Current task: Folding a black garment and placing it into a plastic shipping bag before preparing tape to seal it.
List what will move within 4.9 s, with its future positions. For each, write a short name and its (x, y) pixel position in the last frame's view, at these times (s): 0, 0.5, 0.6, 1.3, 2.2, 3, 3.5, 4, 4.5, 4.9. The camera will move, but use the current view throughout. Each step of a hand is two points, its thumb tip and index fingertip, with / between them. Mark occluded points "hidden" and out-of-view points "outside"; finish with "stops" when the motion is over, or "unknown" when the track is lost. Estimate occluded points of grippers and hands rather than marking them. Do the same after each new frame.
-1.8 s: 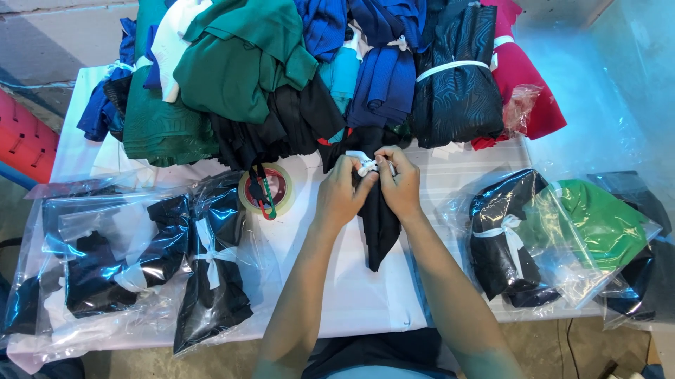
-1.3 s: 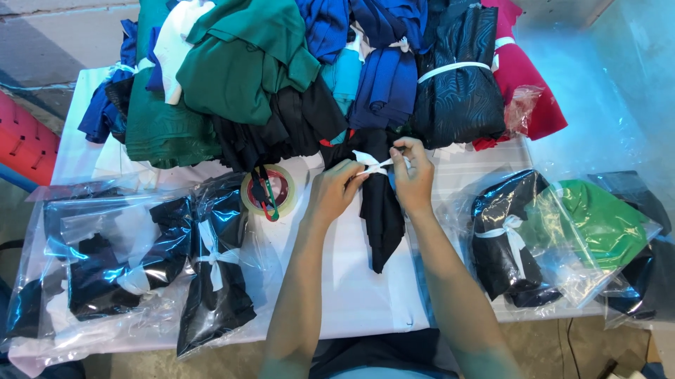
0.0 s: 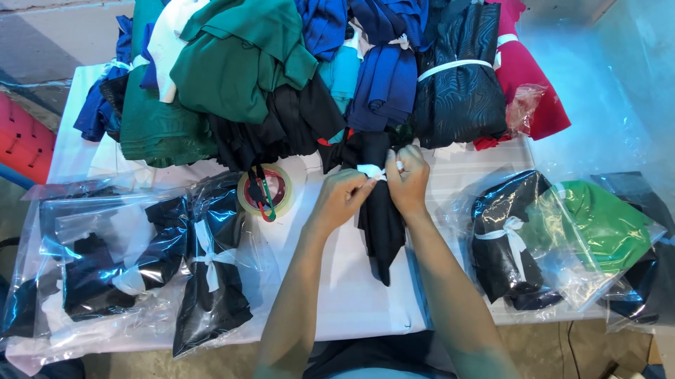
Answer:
clear plastic bag: hidden hidden hidden hidden hidden hidden (564, 109) (578, 88) (434, 114) (349, 234)
left hand: (377, 175)/(356, 198) (380, 173)/(360, 196) (378, 172)/(362, 190) (366, 165)/(366, 167) (367, 169)/(365, 157) (377, 175)/(380, 173) (379, 177)/(380, 173) (379, 179)/(379, 174) (306, 154)/(340, 141) (301, 155)/(347, 133)
right hand: (393, 146)/(401, 172) (402, 146)/(404, 169) (401, 145)/(402, 169) (382, 158)/(390, 151) (386, 158)/(388, 156) (429, 178)/(427, 178) (530, 153)/(563, 130) (609, 121)/(589, 118) (387, 215)/(379, 213) (373, 166)/(372, 154)

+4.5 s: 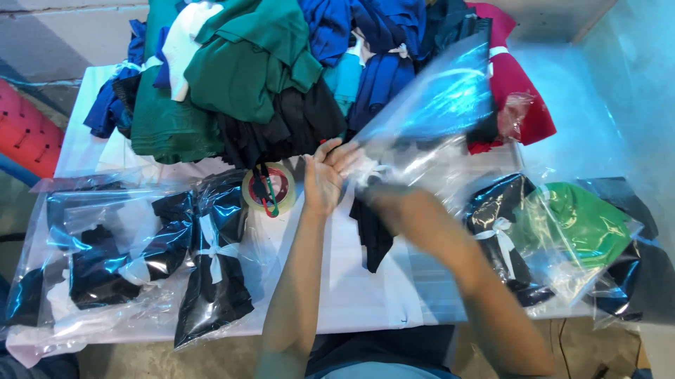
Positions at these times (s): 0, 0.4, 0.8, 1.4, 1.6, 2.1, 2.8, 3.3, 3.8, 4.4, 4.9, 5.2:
clear plastic bag: (427, 116) (346, 229) (346, 236) (336, 232) (337, 230) (352, 180) (357, 187) (380, 100) (372, 147) (379, 151) (370, 136) (365, 142)
left hand: (306, 153)/(339, 142) (302, 154)/(345, 134) (355, 162)/(361, 138) (292, 151)/(340, 134) (290, 151)/(337, 134) (282, 154)/(333, 129) (338, 163)/(340, 149) (312, 137)/(322, 120) (373, 188)/(380, 172) (372, 179)/(348, 155) (308, 153)/(305, 145) (367, 178)/(370, 180)
right hand: (382, 210)/(375, 209) (369, 165)/(369, 154) (357, 181)/(361, 173) (354, 184)/(357, 177) (358, 184)/(361, 180) (400, 155)/(403, 156) (393, 160)/(389, 157) (413, 154)/(393, 148) (449, 146)/(400, 142) (442, 157)/(415, 150) (473, 156)/(413, 137) (407, 162)/(404, 157)

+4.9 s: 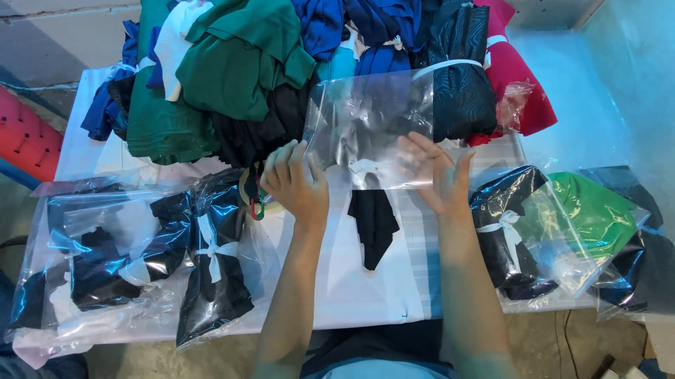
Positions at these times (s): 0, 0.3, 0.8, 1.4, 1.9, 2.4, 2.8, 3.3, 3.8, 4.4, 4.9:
black garment tied with white ribbon: (370, 200) (370, 200) (370, 200) (367, 199) (429, 174) (398, 188) (394, 190) (382, 200) (383, 200) (374, 201) (394, 210)
clear plastic bag: (369, 132) (365, 138) (340, 155) (303, 152) (320, 142) (316, 162) (309, 168) (308, 170) (303, 158) (312, 152) (331, 152)
left hand: (307, 151)/(304, 142) (367, 175)/(370, 176) (385, 177)/(367, 166) (310, 162)/(313, 159) (340, 154)/(340, 151) (337, 164)/(341, 162) (345, 159)/(341, 154) (351, 157)/(340, 151) (359, 163)/(350, 154) (373, 176)/(366, 152) (400, 198)/(388, 157)
right hand: (475, 149)/(414, 132) (408, 157)/(405, 152) (390, 162)/(388, 183) (356, 173)/(374, 169) (416, 163)/(408, 148) (390, 175)/(388, 155) (392, 161)/(399, 137) (370, 189)/(365, 178) (370, 181)/(376, 152) (362, 207)/(356, 198) (370, 186)/(359, 164)

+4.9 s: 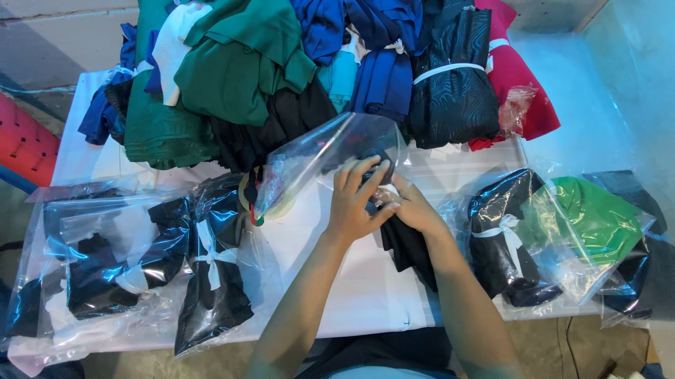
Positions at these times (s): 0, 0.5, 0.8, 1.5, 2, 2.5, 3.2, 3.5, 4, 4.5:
black garment tied with white ribbon: (397, 219) (427, 228) (399, 225) (384, 201) (356, 180) (365, 149) (402, 148) (407, 141) (391, 149) (413, 163)
clear plastic bag: (332, 158) (414, 133) (338, 145) (388, 143) (331, 130) (323, 122) (417, 121) (422, 120) (417, 129) (441, 130)
left hand: (402, 205)/(390, 163) (406, 221)/(399, 205) (350, 174)/(325, 170) (395, 187)/(369, 162) (342, 168)/(343, 171) (369, 183)/(352, 163) (371, 194)/(367, 171) (356, 166)/(358, 163) (328, 155)/(336, 150) (366, 181)/(368, 181)
right hand: (371, 192)/(360, 169) (375, 189)/(348, 188) (380, 182)/(346, 200) (391, 170)/(388, 147) (448, 165)/(431, 180) (393, 173)/(386, 195) (505, 150)/(499, 148) (513, 145)/(485, 135) (464, 162)/(447, 152) (516, 158)/(481, 135)

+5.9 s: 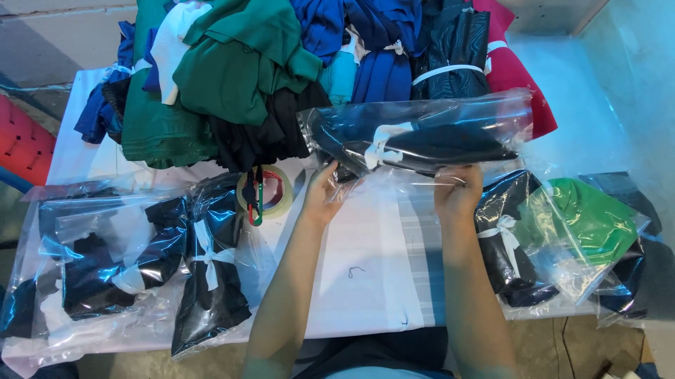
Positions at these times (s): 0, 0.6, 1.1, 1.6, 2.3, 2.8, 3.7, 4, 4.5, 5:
black garment tied with white ribbon: (409, 145) (390, 159) (399, 164) (403, 158) (409, 146) (400, 124) (380, 126) (375, 143) (373, 163) (367, 159)
clear plastic bag: (417, 135) (410, 138) (414, 146) (429, 122) (428, 112) (411, 85) (395, 89) (405, 107) (389, 139) (406, 111)
left hand: (337, 160)/(341, 152) (333, 162)/(332, 168) (359, 181)/(348, 170) (368, 192)/(368, 165) (369, 183)/(369, 172) (353, 173)/(345, 159) (334, 157)/(337, 151) (333, 156)/(341, 152) (337, 167)/(344, 159) (330, 164)/(322, 164)
right hand: (461, 163)/(460, 167) (449, 156)/(436, 146) (458, 145)/(443, 157) (475, 154)/(445, 127) (489, 133)/(471, 123) (497, 68)/(455, 55) (410, 81)/(403, 88) (440, 120)/(411, 123) (405, 139)/(403, 149) (441, 123)/(426, 131)

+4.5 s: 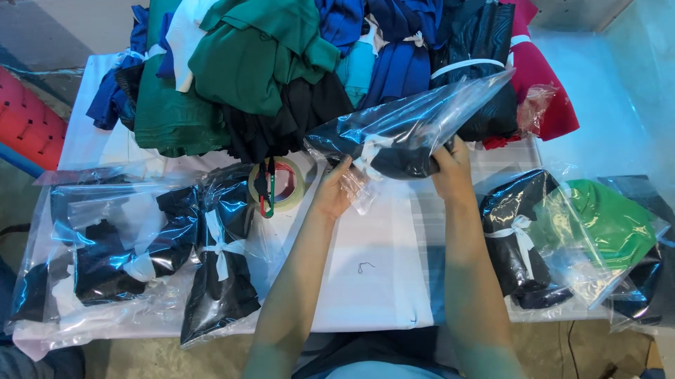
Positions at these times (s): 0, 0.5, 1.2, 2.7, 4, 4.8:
black garment tied with white ribbon: (388, 156) (384, 151) (378, 151) (405, 153) (398, 154) (398, 144)
clear plastic bag: (406, 132) (426, 103) (407, 97) (444, 95) (422, 79) (402, 77)
left hand: (350, 159)/(357, 151) (344, 155)/(336, 156) (353, 152)/(354, 152) (364, 169)/(353, 149) (354, 150)/(345, 137) (371, 168)/(348, 150)
right hand: (424, 132)/(421, 142) (464, 116)/(448, 124) (425, 149)/(421, 143) (453, 128)/(449, 139) (398, 155)/(425, 129) (407, 153)/(420, 130)

